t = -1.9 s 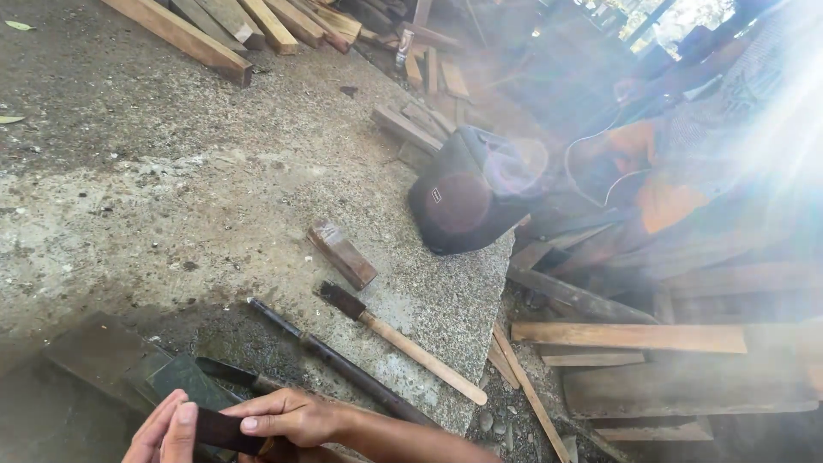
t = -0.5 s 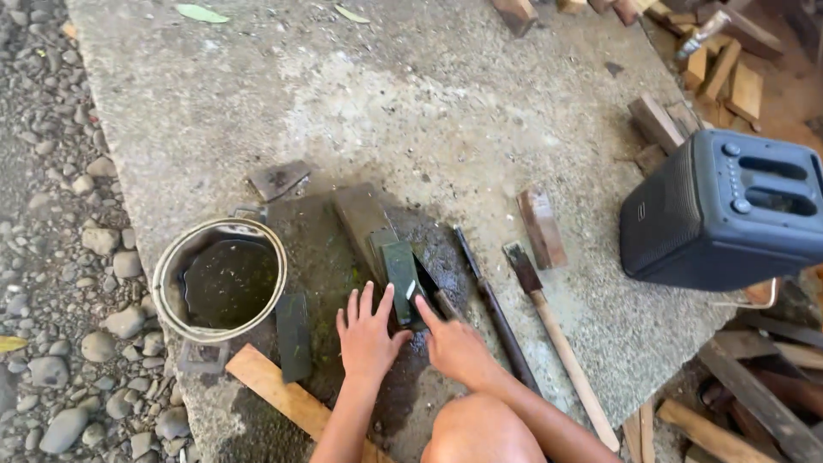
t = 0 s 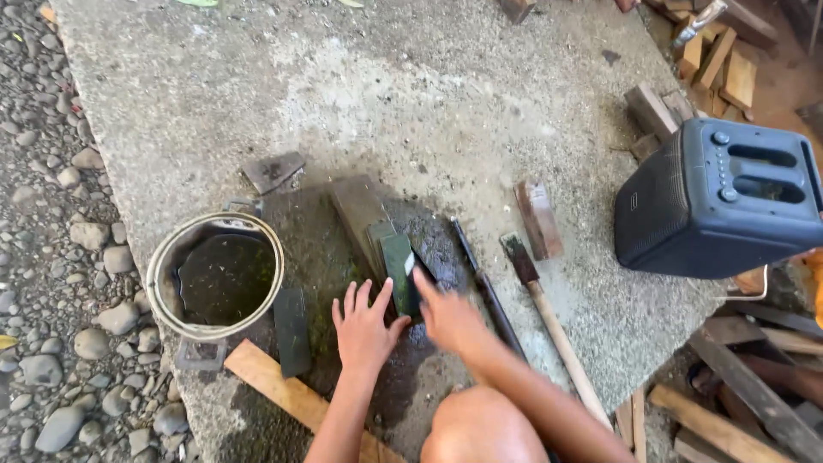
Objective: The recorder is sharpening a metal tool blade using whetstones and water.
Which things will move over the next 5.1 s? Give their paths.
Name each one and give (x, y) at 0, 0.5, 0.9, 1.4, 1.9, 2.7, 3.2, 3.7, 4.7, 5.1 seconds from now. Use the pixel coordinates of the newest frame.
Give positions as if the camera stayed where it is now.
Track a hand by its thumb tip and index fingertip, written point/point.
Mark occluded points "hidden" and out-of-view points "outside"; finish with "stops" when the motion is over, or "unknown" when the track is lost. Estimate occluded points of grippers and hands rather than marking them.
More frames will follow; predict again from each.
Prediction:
skew chisel with light wooden handle: (435, 314) (455, 345) (454, 346) (427, 310) (420, 322) (424, 335) (456, 344) (436, 330) (444, 356) (437, 362)
left hand: (406, 329)/(387, 287) (409, 326)/(379, 284) (397, 335)/(373, 290) (387, 329)/(362, 287) (395, 324)/(370, 288) (390, 317)/(377, 286) (379, 294)/(369, 279) (390, 288)/(379, 277) (433, 305)/(426, 285) (412, 295)/(410, 281)
right hand: (424, 309)/(417, 270) (417, 317)/(411, 277) (421, 293)/(422, 251) (428, 320)/(407, 277) (407, 320)/(400, 282) (414, 321)/(407, 286) (418, 309)/(412, 277) (424, 311)/(413, 284) (448, 328)/(422, 306) (439, 332)/(419, 296)

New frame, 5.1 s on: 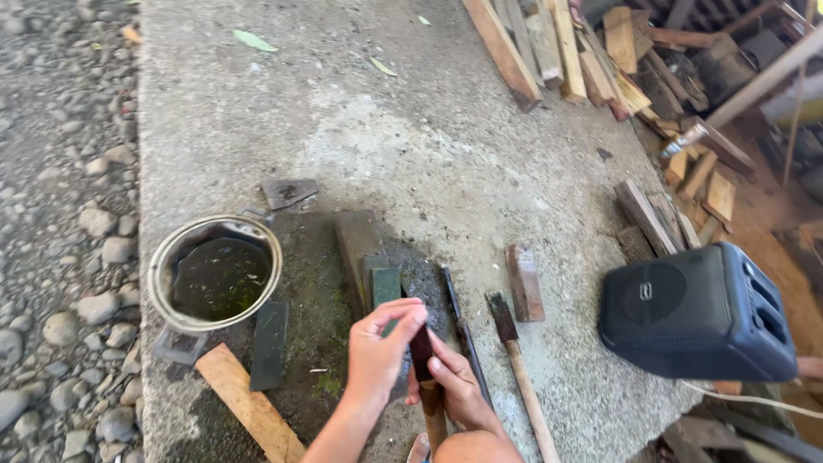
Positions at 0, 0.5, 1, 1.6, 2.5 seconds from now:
skew chisel with light wooden handle: (428, 383) (420, 351) (438, 371) (440, 374) (422, 376)
left hand: (415, 314)/(414, 302) (393, 351)/(372, 299) (394, 350)/(379, 315) (376, 308)/(371, 298) (415, 315)/(410, 297)
right hand: (434, 355)/(419, 320) (407, 343)/(403, 309) (410, 332)/(409, 299) (407, 334)/(406, 302) (426, 343)/(405, 318)

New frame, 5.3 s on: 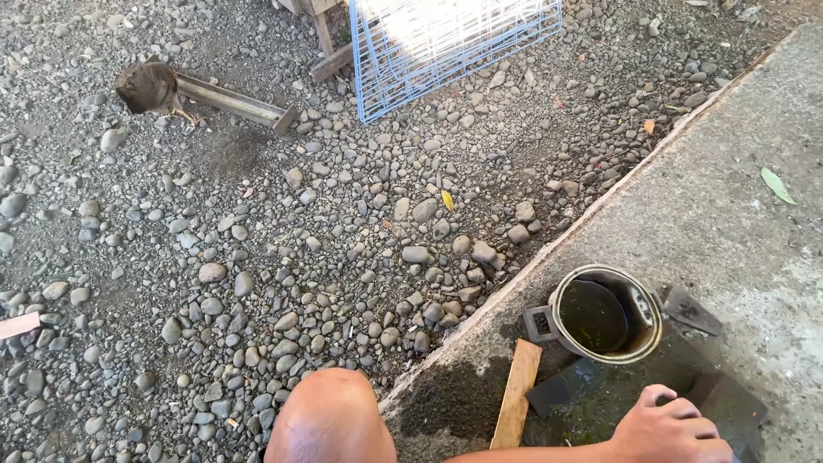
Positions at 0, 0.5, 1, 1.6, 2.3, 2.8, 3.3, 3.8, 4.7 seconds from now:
left hand: (708, 453)/(710, 460) (719, 459)/(713, 462) outside outside outside outside outside outside outside

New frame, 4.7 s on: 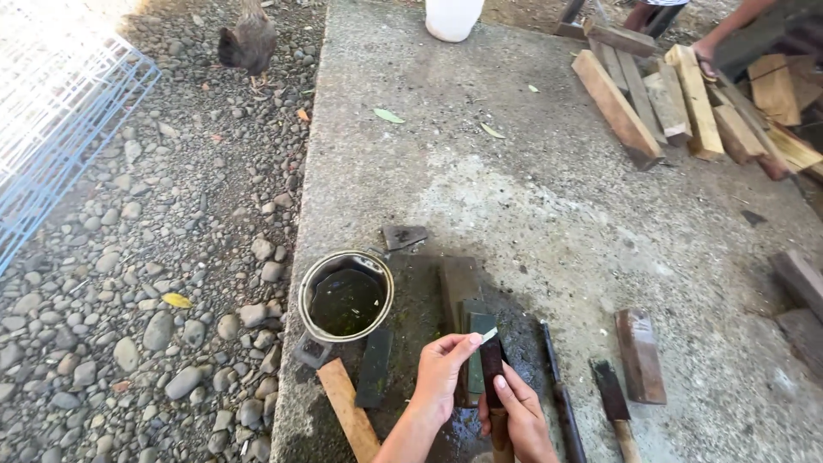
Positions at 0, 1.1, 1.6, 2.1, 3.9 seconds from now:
skew chisel with light wooden handle: (496, 401) (492, 377) (502, 380) (514, 382) outside

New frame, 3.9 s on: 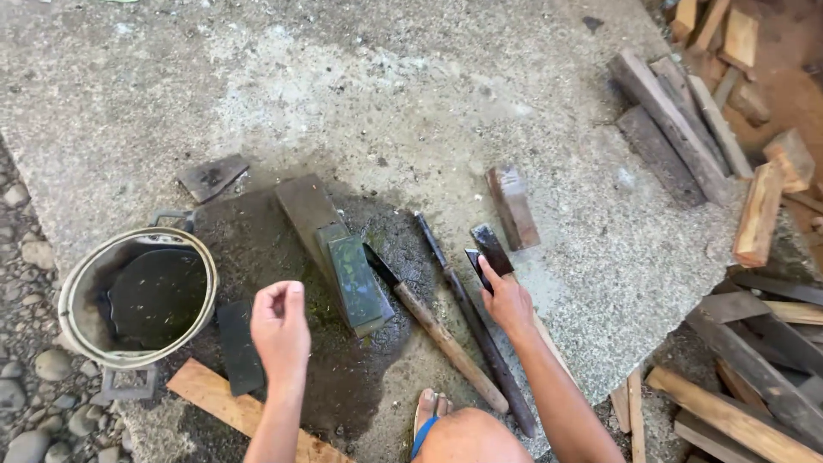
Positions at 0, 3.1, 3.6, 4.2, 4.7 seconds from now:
skew chisel with light wooden handle: (512, 313) (565, 268) stops
green whetstone stack: (355, 279) (355, 279) (353, 270) (341, 218) (367, 96)
reddish-brown whetstone: (513, 208) (513, 208) (494, 209) (488, 196) (400, 224)
left hand: (293, 286)/(295, 292) outside (407, 265)/(334, 240) (370, 273)/(295, 247) (396, 273)/(350, 254)
right hand: (481, 292)/(482, 256) (604, 382)/(619, 375) (499, 209)/(531, 184) (501, 173)/(498, 159) (423, 209)/(410, 203)

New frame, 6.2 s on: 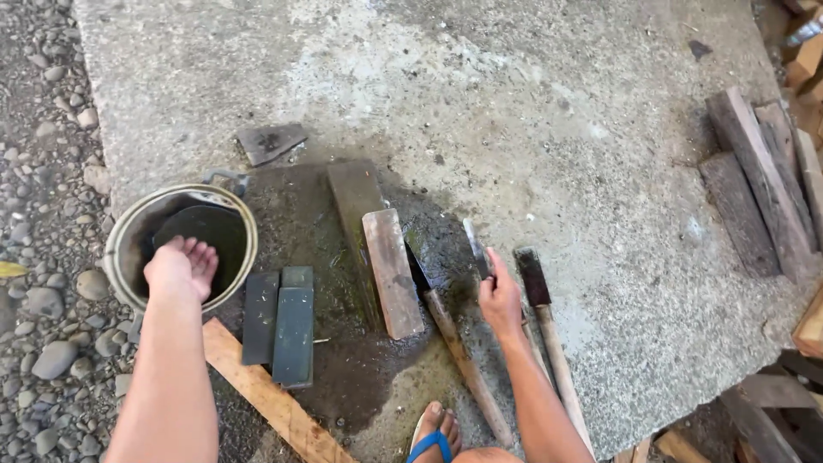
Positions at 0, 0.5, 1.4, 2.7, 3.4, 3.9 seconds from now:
reddish-brown whetstone: (392, 274) (392, 274) (392, 274) (392, 274) (367, 265) (377, 270)
long gouge with dark handle: (499, 302) (480, 352) (510, 371) (440, 379) (460, 370) (471, 364)
left hand: (177, 239)/(186, 242) (416, 333)/(401, 283) (383, 256)/(425, 228) (289, 208)/(304, 224) (368, 293)/(344, 254) (373, 296)/(360, 260)
right hand: (483, 278)/(488, 247) (452, 281)/(457, 239) (461, 286)/(471, 248) (420, 316)/(423, 278) (442, 294)/(449, 258) (446, 291)/(452, 254)

